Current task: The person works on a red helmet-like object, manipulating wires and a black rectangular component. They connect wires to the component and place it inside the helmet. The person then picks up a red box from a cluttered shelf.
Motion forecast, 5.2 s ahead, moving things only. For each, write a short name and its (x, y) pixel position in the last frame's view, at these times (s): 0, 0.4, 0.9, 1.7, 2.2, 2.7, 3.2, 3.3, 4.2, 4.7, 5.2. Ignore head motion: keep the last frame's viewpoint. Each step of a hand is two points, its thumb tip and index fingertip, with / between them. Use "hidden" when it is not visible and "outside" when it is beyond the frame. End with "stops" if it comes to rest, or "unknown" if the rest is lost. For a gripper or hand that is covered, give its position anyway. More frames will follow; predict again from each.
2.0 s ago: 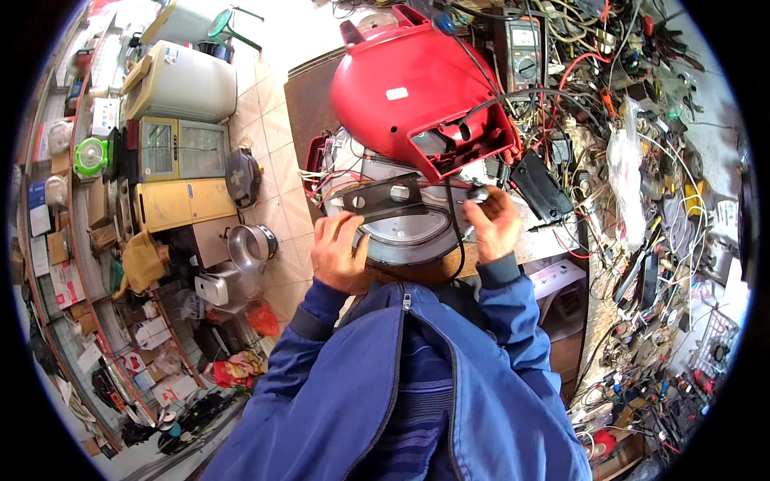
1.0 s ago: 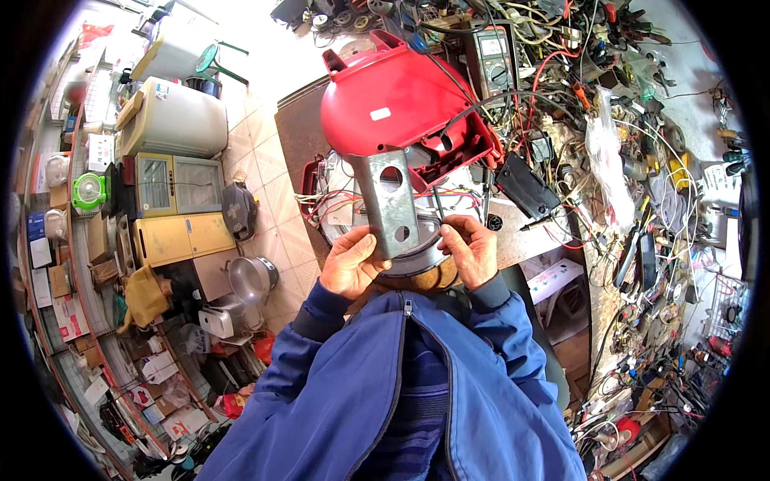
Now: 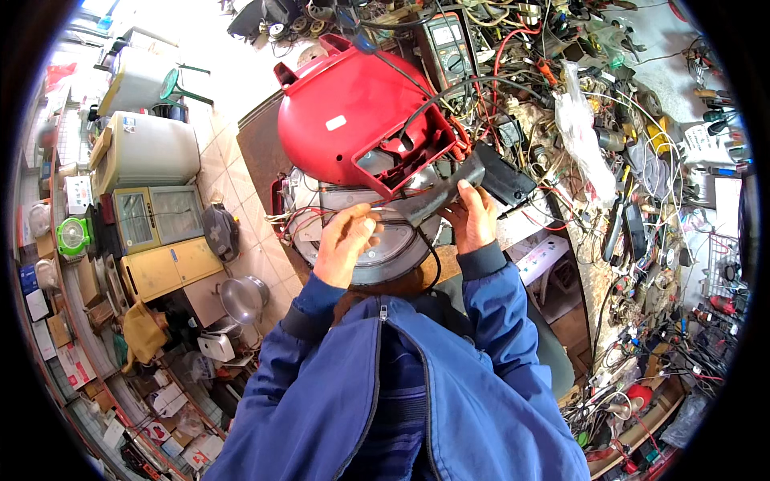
dark metal bracket with two holes: (433, 196) (424, 174) (426, 178) (432, 181) (430, 188) (430, 185) (428, 180) (427, 178) (422, 172) (416, 170) (413, 167)
left hand: (366, 221)/(371, 210) (354, 181)/(368, 186) (368, 175)/(379, 183) (407, 215)/(413, 202) (409, 219)/(403, 201) (401, 215)/(398, 202) (377, 196)/(390, 198) (364, 191)/(386, 195) (368, 179)/(385, 188) (353, 173)/(385, 184) (355, 171)/(385, 185)
right hand: (465, 184)/(458, 179) (448, 159)/(443, 161) (454, 168)/(447, 166) (428, 219)/(416, 200) (457, 187)/(468, 170) (456, 173)/(455, 164) (455, 161)/(449, 157) (455, 159)/(448, 158) (452, 146)/(445, 155) (443, 147)/(439, 151) (438, 142)/(428, 153)

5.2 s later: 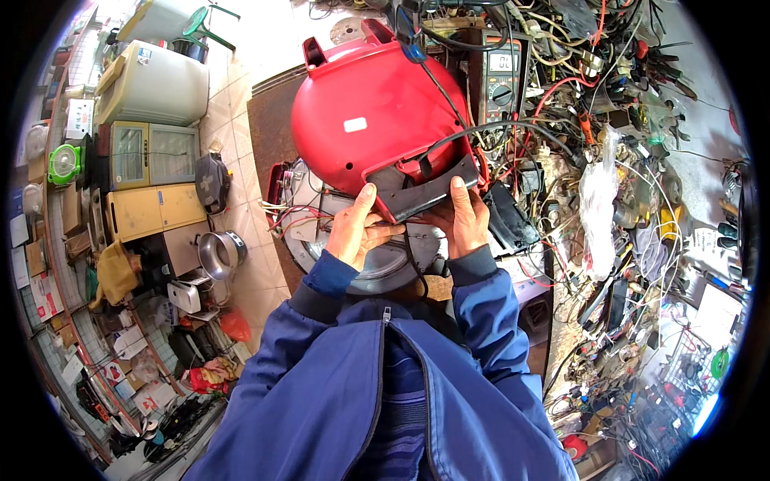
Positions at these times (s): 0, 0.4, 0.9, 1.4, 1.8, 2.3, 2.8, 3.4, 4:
dark metal bracket with two holes: (427, 194) (425, 193) (420, 185) (418, 176) (418, 179) (423, 191) (420, 191) (405, 170) (405, 162)
black power cord: (416, 267) (416, 267) (416, 267) (416, 267) (416, 267) (416, 267) (406, 232) (398, 261) (402, 261)
left hand: (365, 185)/(392, 202) (370, 194)/(377, 205) (385, 215)/(383, 161) (387, 206)/(387, 163) (385, 216)/(383, 182) (387, 227)/(384, 191) (381, 219)/(383, 188) (372, 201)/(365, 177) (372, 196)/(361, 172)
right hand: (461, 177)/(445, 180) (436, 196)/(435, 193) (417, 227)/(431, 194) (410, 212)/(423, 188) (416, 204)/(419, 190) (442, 196)/(428, 195) (413, 239)/(413, 227) (392, 296)/(391, 292) (394, 296)/(393, 290)

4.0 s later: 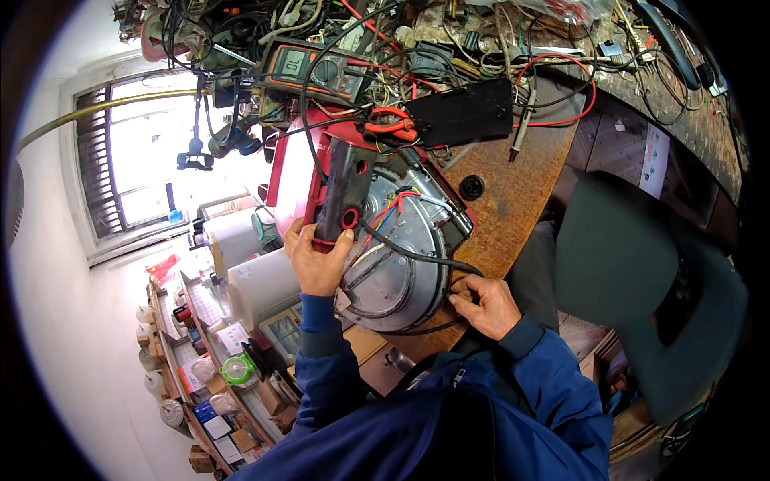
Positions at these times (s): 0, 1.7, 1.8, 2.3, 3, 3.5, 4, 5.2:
left hand: (347, 236)/(323, 230) (360, 248)/(331, 227) (361, 244)/(332, 223) (362, 246)/(333, 225) (358, 244)/(329, 226) (351, 246)/(315, 232) (347, 250)/(313, 234) (419, 331)/(406, 322)
right hand: (455, 299)/(458, 293) (506, 196)/(500, 170) (507, 195)/(493, 159) (502, 198)/(487, 167) (464, 192)/(455, 155) (512, 181)/(501, 155) (513, 182)/(497, 154) (513, 175)/(505, 146)

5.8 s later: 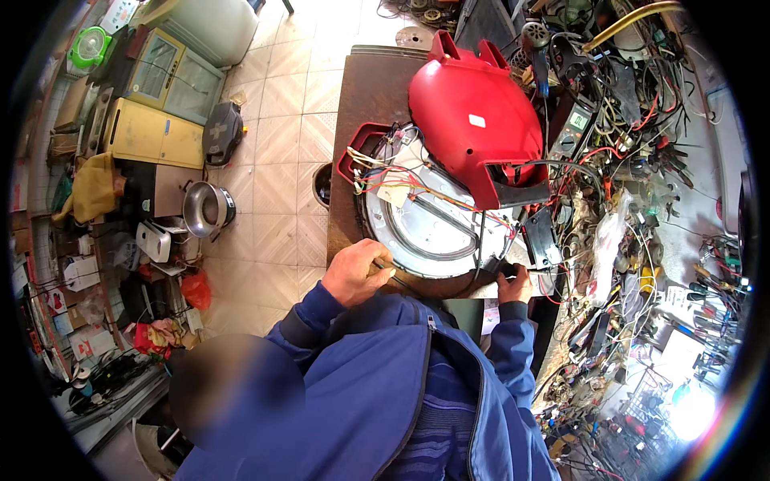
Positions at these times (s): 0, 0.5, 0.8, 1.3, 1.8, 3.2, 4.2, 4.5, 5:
black power cord: (475, 272) (475, 274) (477, 274) (482, 258) stops
left hand: (390, 272)/(388, 260) (370, 268)/(368, 256) (374, 269)/(372, 257) (409, 264)/(404, 253) (486, 222)/(498, 184) (483, 216)/(480, 190) (486, 215)/(499, 191) stops
right hand: (501, 274)/(513, 266) (497, 278)/(509, 274) (493, 277)/(507, 273) (488, 280)/(505, 272) (524, 239)/(536, 228) (537, 208)/(542, 187) (538, 212)/(543, 189) (532, 216)/(539, 184) (526, 217)/(539, 187)

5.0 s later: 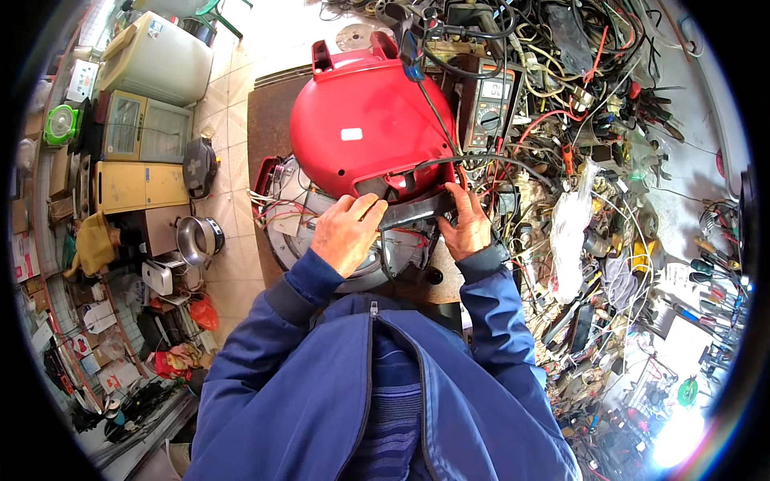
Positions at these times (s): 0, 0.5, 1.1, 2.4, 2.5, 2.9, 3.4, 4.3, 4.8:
dark metal bracket with two holes: (411, 212) (413, 218) (414, 218) (415, 210) (415, 213) (416, 217) (418, 219) (417, 231) (415, 237)
left hand: (375, 231)/(384, 206) (374, 228)/(385, 210) (371, 232)/(385, 209) (366, 229)/(379, 200) (366, 229)/(379, 201) (357, 236)/(344, 209) (389, 207)/(380, 210) (387, 217)/(370, 209) (388, 223)/(376, 210)
right hand: (443, 219)/(450, 184) (445, 224)/(456, 190) (452, 206)/(442, 200) (452, 200)/(437, 195) (451, 201)/(437, 196) (450, 206)/(435, 195) (459, 200)/(440, 199) (450, 211)/(443, 201) (449, 216)/(441, 208)

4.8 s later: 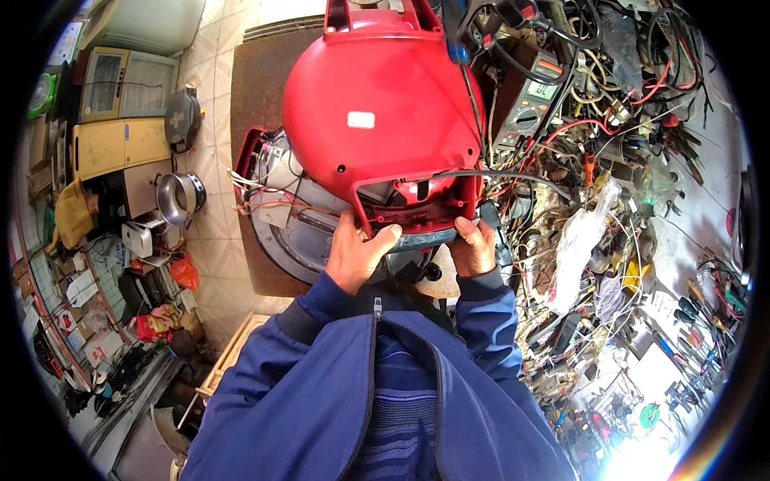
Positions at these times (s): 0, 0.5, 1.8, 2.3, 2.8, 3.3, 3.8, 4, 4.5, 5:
dark metal bracket with two holes: (422, 238) (426, 239) (427, 225) (434, 207) (429, 205) (424, 233) (499, 250) (521, 228) stops
red helmet-like plastic housing: (383, 119) (386, 118) (403, 119) (408, 116) (403, 118) (392, 123) (392, 115) (389, 114) (382, 107) (382, 107)
left hand: (397, 227)/(380, 203) (393, 228)/(382, 205) (346, 204)/(371, 191) (350, 176)/(375, 167) (355, 186)/(376, 170) (356, 195)/(361, 190) (354, 191)/(364, 184) (354, 190)/(365, 188) (318, 277)/(316, 289) (294, 255)/(296, 274)
right hand: (462, 219)/(453, 205) (469, 221)/(466, 193) (493, 227)/(469, 197) (483, 221)/(466, 180) (468, 220)/(457, 189) (445, 227)/(442, 214) (516, 244)/(511, 239) (531, 232)/(528, 231) (403, 282)/(399, 291) (401, 278)/(401, 275)

